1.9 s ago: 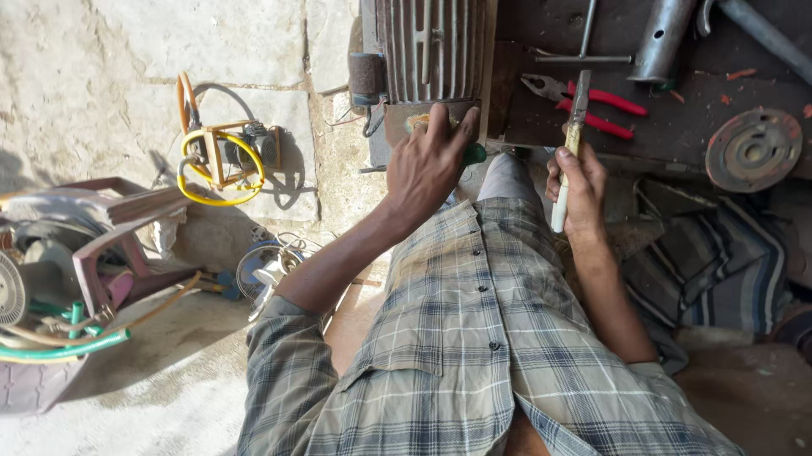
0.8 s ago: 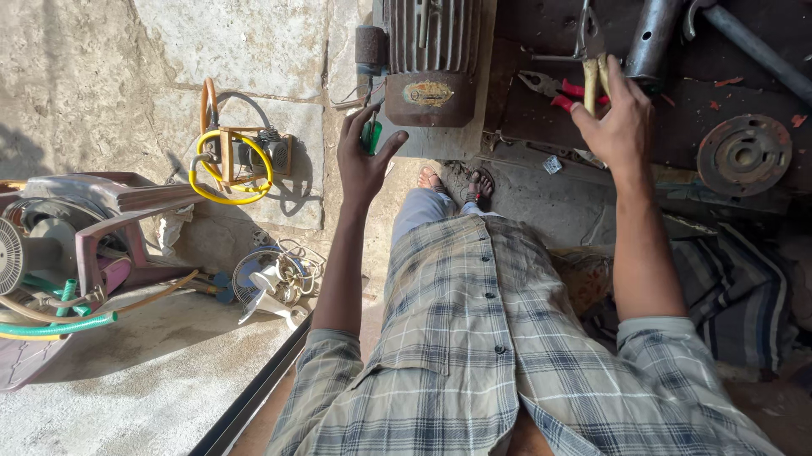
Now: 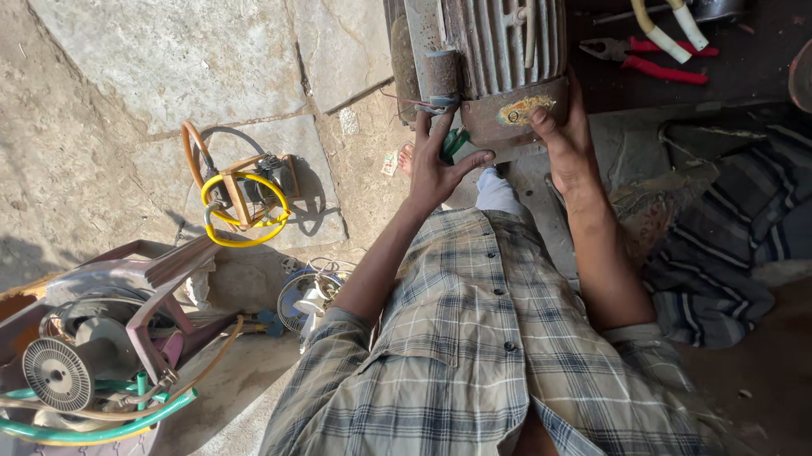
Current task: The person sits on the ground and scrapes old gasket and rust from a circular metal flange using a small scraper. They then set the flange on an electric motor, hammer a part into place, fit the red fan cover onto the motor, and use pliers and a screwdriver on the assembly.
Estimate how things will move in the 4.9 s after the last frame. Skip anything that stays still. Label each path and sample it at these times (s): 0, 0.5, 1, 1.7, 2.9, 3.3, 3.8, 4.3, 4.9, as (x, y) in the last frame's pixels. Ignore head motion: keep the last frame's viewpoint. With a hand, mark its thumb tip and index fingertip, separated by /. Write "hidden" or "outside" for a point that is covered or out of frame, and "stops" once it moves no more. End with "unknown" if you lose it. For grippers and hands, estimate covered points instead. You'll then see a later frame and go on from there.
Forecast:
electric pump motor on wooden base: (505, 57) (501, 66) (511, 51) (511, 51) (509, 45) (507, 45) (497, 32) stops
green-handled screwdriver: (453, 142) (451, 145) (463, 145) (461, 145) (458, 146) (456, 151) (419, 156) (401, 135) (414, 131)
left hand: (503, 156)/(460, 87) (502, 152)/(459, 90) (513, 150)/(471, 96) (508, 158)/(468, 101) (507, 162)/(467, 103) (500, 168)/(464, 112) (443, 161)/(434, 146) (433, 141)/(426, 126) (449, 136)/(444, 119)
right hand: (538, 121)/(558, 62) (536, 126)/(554, 66) (554, 124)/(557, 74) (550, 122)/(556, 82) (563, 144)/(573, 75) (547, 155)/(564, 129) (471, 181)/(514, 147) (456, 173)/(494, 136) (460, 157)/(489, 133)

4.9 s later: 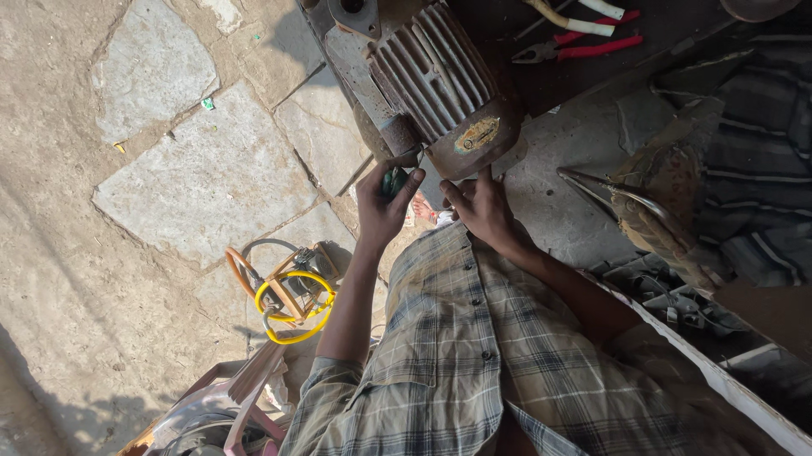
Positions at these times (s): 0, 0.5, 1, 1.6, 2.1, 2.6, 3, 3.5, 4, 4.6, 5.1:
electric pump motor on wooden base: (431, 79) (431, 79) (431, 79) (458, 36) (458, 37) (488, 0) outside outside outside outside outside
green-handled screwdriver: (393, 181) (381, 180) (475, 104) outside stops
left hand: (422, 174)/(413, 161) (403, 173)/(395, 164) (493, 112)/(475, 54) outside outside outside outside outside outside outside outside
right hand: (445, 186)/(462, 156) (459, 192)/(469, 166) (494, 128)/(490, 96) outside (568, 31)/outside outside outside outside outside outside outside

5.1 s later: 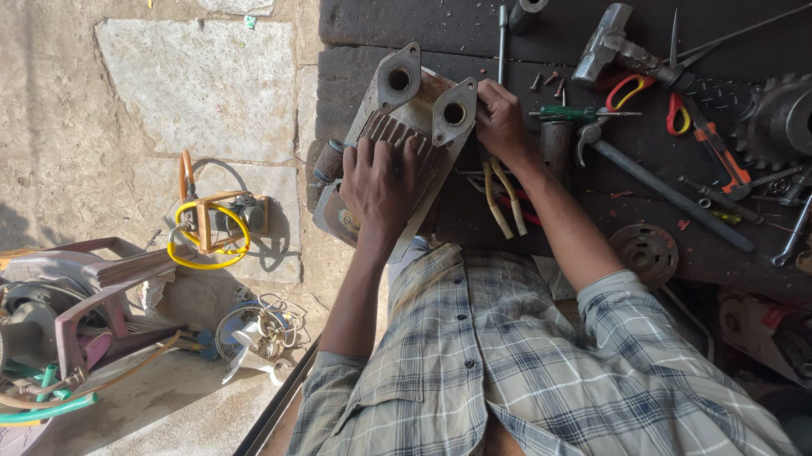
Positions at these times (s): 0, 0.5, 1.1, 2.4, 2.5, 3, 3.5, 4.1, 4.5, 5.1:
electric pump motor on wooden base: (400, 142) (400, 144) (378, 166) (344, 152) (349, 157) (347, 194) (304, 232) (311, 228) (294, 225) (233, 247)
left hand: (412, 142)/(390, 164) (414, 137)/(391, 158) (367, 159)/(346, 176) (339, 74)/(318, 87) (342, 79)/(321, 91) (295, 103)/(262, 130) (259, 142)/(238, 163) (280, 139)/(250, 141) (176, 164)/(217, 142) (149, 185)/(188, 177)
right hand: (464, 99)/(464, 95) (464, 120)/(461, 95) (442, 134)/(445, 111) (508, 136)/(462, 163) (512, 159)/(461, 182) (425, 292)/(415, 272) (340, 340)/(355, 318) (389, 277)/(398, 253) (435, 257)/(413, 245) (352, 327)/(342, 274)

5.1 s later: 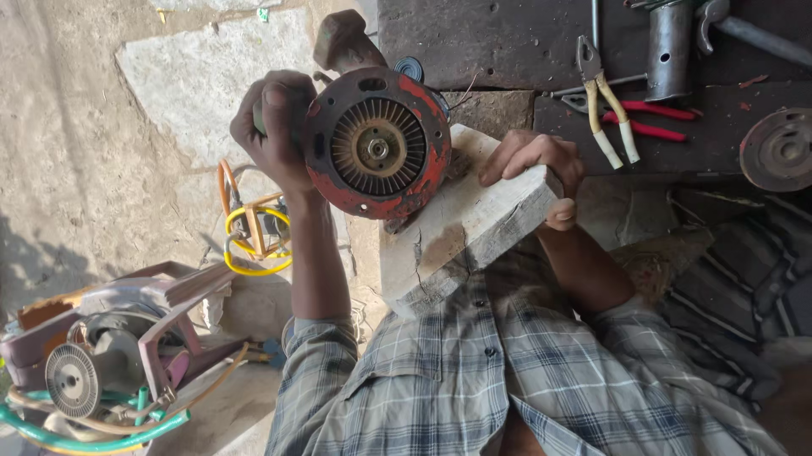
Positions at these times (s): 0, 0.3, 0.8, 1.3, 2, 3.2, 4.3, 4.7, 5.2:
electric pump motor on wooden base: (387, 158) (339, 227) (407, 198) (419, 164) (423, 162) (424, 157) stops
left hand: (285, 92)/(314, 91) (257, 119)/(303, 127) (378, 93)/(394, 119) (379, 59)/(403, 76) (372, 145)/(367, 109) (364, 141)/(377, 164) (372, 143)/(383, 156) (370, 143)/(379, 153) (364, 138)/(362, 159)
right hand: (569, 220)/(511, 178) (470, 339)/(445, 268) (500, 301)/(473, 259) (503, 275)/(486, 237) (454, 152)/(475, 133) (429, 200)/(416, 170) (425, 189)/(406, 158) (450, 175)/(442, 154) (466, 127)/(484, 112)

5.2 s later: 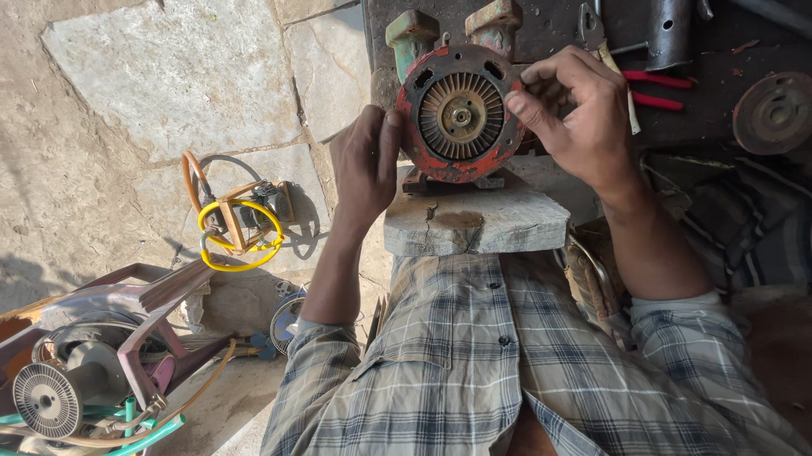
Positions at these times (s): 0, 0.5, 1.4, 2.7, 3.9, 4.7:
left hand: (394, 114)/(387, 138) (391, 115)/(382, 139) (384, 121)/(392, 140) (408, 149)/(409, 158) (360, 123)/(348, 101) (400, 93)/(378, 114)
right hand: (506, 96)/(523, 79) (519, 81)/(524, 83) (519, 90)/(529, 89) (530, 87)/(537, 86) (520, 99)/(534, 85) (515, 89)/(526, 97)

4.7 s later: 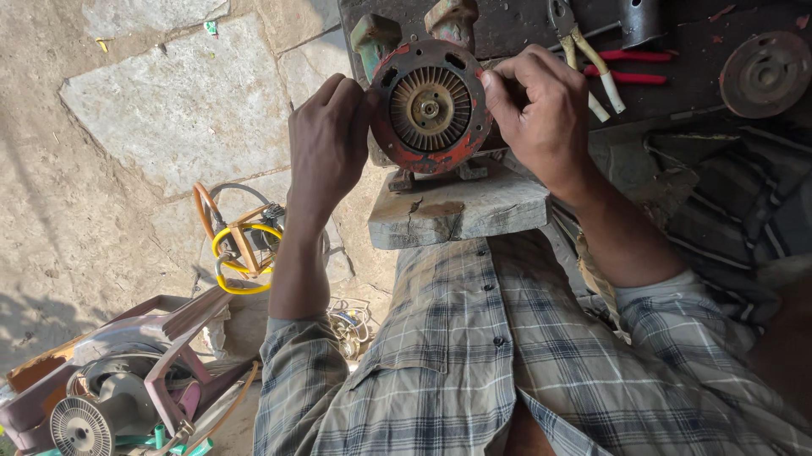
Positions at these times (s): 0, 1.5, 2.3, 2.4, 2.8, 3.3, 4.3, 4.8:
electric pump motor on wooden base: (434, 123) (431, 125) (455, 113) (457, 114) (449, 116) (439, 120) (412, 139) (450, 117)
left hand: (374, 91)/(356, 114) (368, 109)/(364, 113) (397, 114)/(394, 104) (396, 111)/(396, 105) (387, 109)/(387, 99) (370, 106)/(368, 106) (350, 107)/(341, 105) (379, 76)/(368, 90)
right hand: (488, 75)/(501, 82) (446, 93)/(452, 70) (396, 90)/(382, 83) (397, 88)/(381, 77) (384, 95)/(382, 80) (611, 19)/(618, 22) outside unknown

